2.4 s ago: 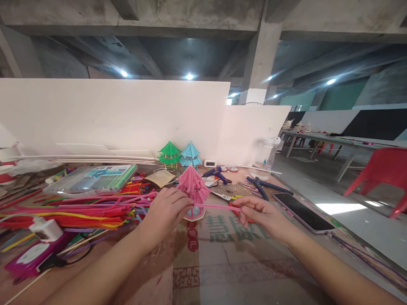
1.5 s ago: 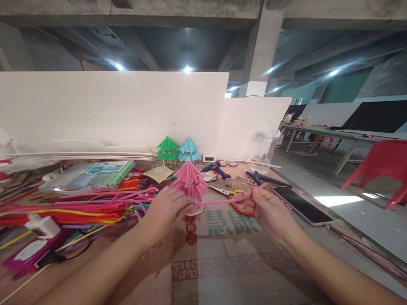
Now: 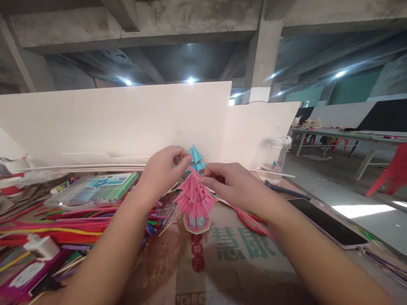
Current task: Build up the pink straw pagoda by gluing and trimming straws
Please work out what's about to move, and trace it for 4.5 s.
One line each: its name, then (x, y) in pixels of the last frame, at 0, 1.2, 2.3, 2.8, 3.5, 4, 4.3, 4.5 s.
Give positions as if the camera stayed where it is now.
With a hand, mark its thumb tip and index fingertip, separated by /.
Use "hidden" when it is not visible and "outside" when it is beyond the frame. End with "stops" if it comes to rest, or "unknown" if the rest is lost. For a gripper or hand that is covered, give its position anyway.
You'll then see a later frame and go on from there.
long pink straw: (229, 204) (235, 226) (233, 221) stops
blue hot glue gun: (220, 178) (220, 178) (222, 172) (230, 163) (229, 183) stops
left hand: (190, 157)/(189, 163) (196, 171)/(195, 177) stops
right hand: (200, 177)/(208, 188) (225, 188)/(231, 197) (222, 176)/(224, 176) (225, 171)/(221, 171) (226, 194)/(218, 182) (227, 199)/(223, 188) stops

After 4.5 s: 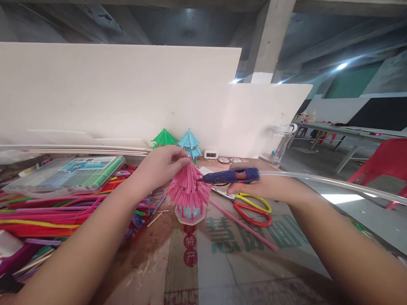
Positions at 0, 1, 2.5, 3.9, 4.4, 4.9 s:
right hand: (225, 190)/(219, 176) (225, 190)/(225, 182) (225, 189)/(226, 183) (224, 190)/(229, 186) (225, 189)/(230, 185) (224, 189)/(232, 184)

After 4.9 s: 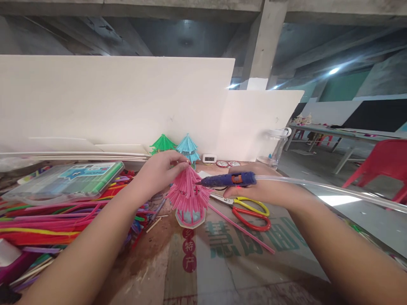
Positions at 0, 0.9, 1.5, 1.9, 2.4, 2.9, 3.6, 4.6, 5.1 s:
blue hot glue gun: (229, 180) (232, 176) (233, 174) (236, 172) (238, 173) (235, 174) (233, 176) (234, 180) (233, 184)
right hand: (222, 193)/(230, 188) (220, 190)/(217, 172) (219, 186)/(217, 174) (222, 184)/(222, 175) (222, 185)/(223, 177) (221, 187)/(222, 173) (219, 189)/(217, 172) (223, 193)/(215, 174) (224, 196)/(227, 187)

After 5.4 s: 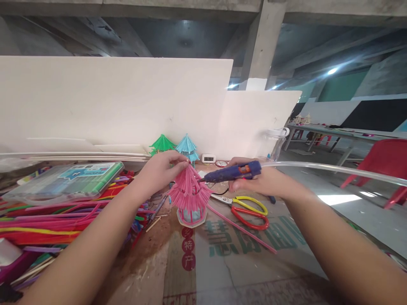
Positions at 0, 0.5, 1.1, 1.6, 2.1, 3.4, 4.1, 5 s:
long pink straw: (231, 223) (229, 224) (229, 225) (227, 223) (233, 213) (210, 230) (205, 224) (206, 219)
blue hot glue gun: hidden (224, 164) (213, 171) stops
right hand: (227, 186)/(225, 177) (224, 170)/(225, 169) (216, 178)/(220, 177) (223, 185)/(225, 187) (218, 194)/(221, 199) (196, 197)/(200, 201) (193, 198)/(205, 207) (194, 196)/(201, 199)

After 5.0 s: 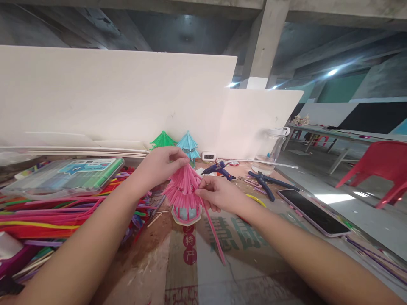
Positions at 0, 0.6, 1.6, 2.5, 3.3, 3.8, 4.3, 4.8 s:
long pink straw: (207, 215) (207, 215) (208, 213) (212, 223) (211, 220) stops
pink straw pagoda: (185, 193) (186, 193) (190, 192) (195, 193) stops
left hand: (188, 159)/(186, 165) (189, 165)/(187, 164) (192, 164)/(191, 164) (201, 165)/(200, 169) (200, 164)/(197, 169) (200, 163)/(197, 168) (199, 162)/(194, 167) (198, 163)/(193, 166)
right hand: (196, 192)/(202, 195) (196, 192)/(200, 196) (202, 180)/(207, 191) (204, 177)/(200, 172) (212, 175)/(207, 179) (205, 184)/(204, 189) (213, 176)/(211, 182) (213, 189)/(213, 195)

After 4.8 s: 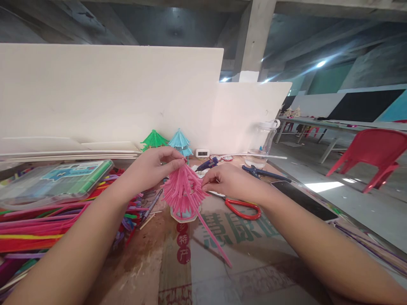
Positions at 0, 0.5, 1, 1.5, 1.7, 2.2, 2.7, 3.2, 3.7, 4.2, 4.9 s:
right hand: (204, 187)/(204, 193) (198, 179)/(197, 183) (195, 185)/(194, 187) (196, 183)/(196, 185) (196, 179)/(196, 184) (201, 172)/(200, 177) (207, 182)/(209, 190) (198, 186)/(202, 191) (206, 185)/(205, 191) (222, 171)/(221, 178) (199, 196)/(193, 195)

